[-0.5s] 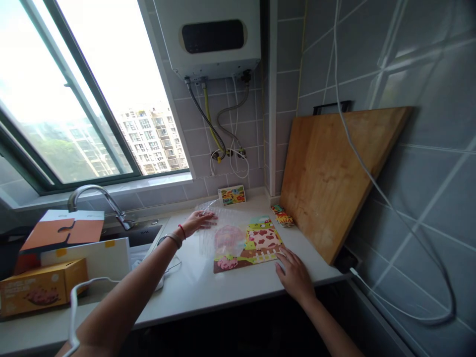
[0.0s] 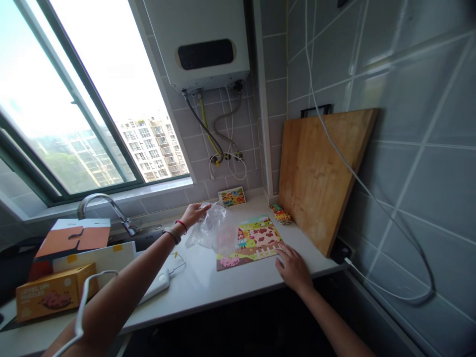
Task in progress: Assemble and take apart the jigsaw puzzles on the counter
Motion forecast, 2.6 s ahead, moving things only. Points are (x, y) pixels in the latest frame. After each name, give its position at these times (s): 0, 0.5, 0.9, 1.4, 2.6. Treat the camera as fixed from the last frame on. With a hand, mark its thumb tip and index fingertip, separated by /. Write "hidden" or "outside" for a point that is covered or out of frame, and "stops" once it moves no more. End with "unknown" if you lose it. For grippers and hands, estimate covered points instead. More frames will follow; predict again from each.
empty clear plastic bag: (210, 228) (195, 217) (196, 223) (197, 246) (197, 246)
left hand: (212, 205)/(204, 215) (194, 201)/(187, 211) (196, 208)/(195, 209) (221, 254)/(222, 256) (274, 257)/(269, 240)
right hand: (278, 258)/(274, 250) (279, 258)/(275, 250) (279, 258)/(274, 250) (278, 258)/(274, 250) (282, 243)/(278, 245)

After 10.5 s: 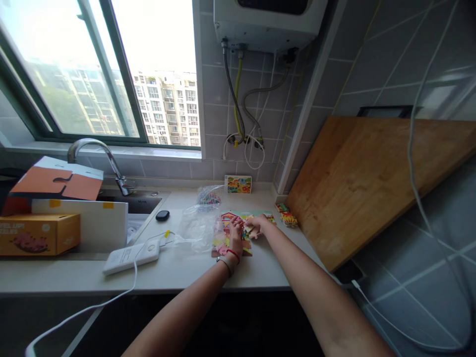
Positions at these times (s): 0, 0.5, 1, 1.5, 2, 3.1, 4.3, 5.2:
bunch of farm puzzle pieces: (253, 230) (259, 232) (249, 216) (247, 217) stops
left hand: (237, 223)/(236, 216) (235, 215)/(235, 213) (232, 226)/(226, 208) (226, 219)/(223, 213) (228, 217)/(225, 214) (231, 224)/(226, 216) (232, 220)/(228, 213) (237, 216)/(233, 211)
right hand: (241, 221)/(243, 222) (250, 222)/(254, 223) (249, 213)/(250, 211) (247, 214)/(247, 212) stops

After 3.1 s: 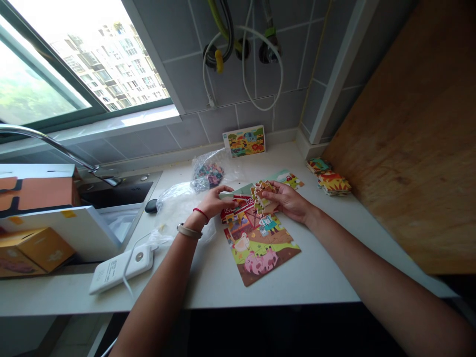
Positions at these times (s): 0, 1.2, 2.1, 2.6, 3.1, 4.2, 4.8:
bunch of farm puzzle pieces: (263, 196) (261, 200) (256, 198) (257, 199) (268, 191) (249, 199) (271, 192)
left hand: (239, 206)/(232, 194) (239, 203)/(233, 190) (245, 196)/(239, 188) (254, 204)/(253, 197) (250, 197)/(246, 191) (232, 186)/(244, 177) (257, 217)/(248, 184)
right hand: (261, 194)/(262, 187) (258, 198)/(259, 188) (256, 194)/(260, 185) (253, 198)/(256, 187) (264, 186)/(266, 181) (248, 201)/(247, 194) (270, 180)/(270, 179)

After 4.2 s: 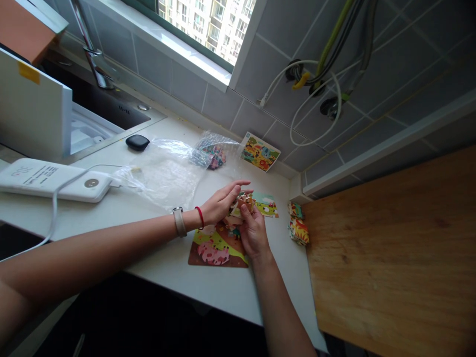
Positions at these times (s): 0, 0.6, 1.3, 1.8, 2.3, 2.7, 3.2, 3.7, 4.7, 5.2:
bunch of farm puzzle pieces: (244, 203) (260, 209) (256, 207) (255, 208) (254, 207) (254, 206) (254, 207) (254, 208) (253, 207) (244, 200)
left hand: (242, 185)/(250, 183) (233, 220)/(242, 188) (222, 222)/(239, 199) (213, 224)/(233, 203) (206, 221)/(211, 210) (210, 220)/(217, 211) (209, 223)/(224, 211) (216, 225)/(218, 215) (223, 215)/(218, 208) (243, 204)/(239, 199)
right hand: (243, 205)/(242, 198) (267, 200)/(265, 198) (261, 201)/(259, 199) (260, 201)/(259, 200) (259, 200)/(259, 200) (259, 201)/(258, 200) (258, 201)/(258, 200) (258, 201)/(257, 201) (256, 201)/(256, 200) (252, 202)/(251, 198)

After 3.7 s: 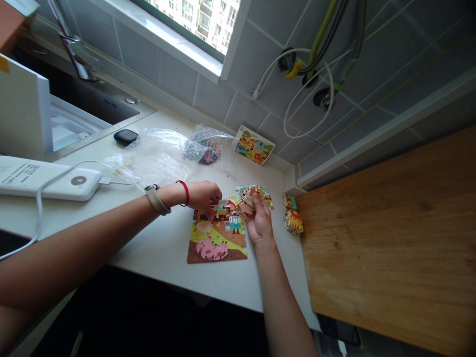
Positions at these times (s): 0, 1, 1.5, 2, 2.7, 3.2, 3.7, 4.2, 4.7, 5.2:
bunch of farm puzzle pieces: (249, 200) (249, 200) (240, 193) (241, 195) (239, 202) stops
left hand: (212, 219)/(214, 209) (219, 208)/(214, 202) (238, 197)/(234, 192) (243, 203)/(235, 193) (232, 210)/(243, 187) (232, 212)/(243, 184) (236, 217)/(244, 185) (236, 217)/(243, 192) stops
right hand: (254, 194)/(253, 193) (252, 194)/(251, 193) (247, 195)/(247, 191) (256, 196)/(244, 191) (229, 207)/(237, 192) (228, 207)/(242, 188) (249, 197)/(245, 196) (256, 196)/(252, 196) (261, 195)/(259, 194) (245, 199)/(246, 201)

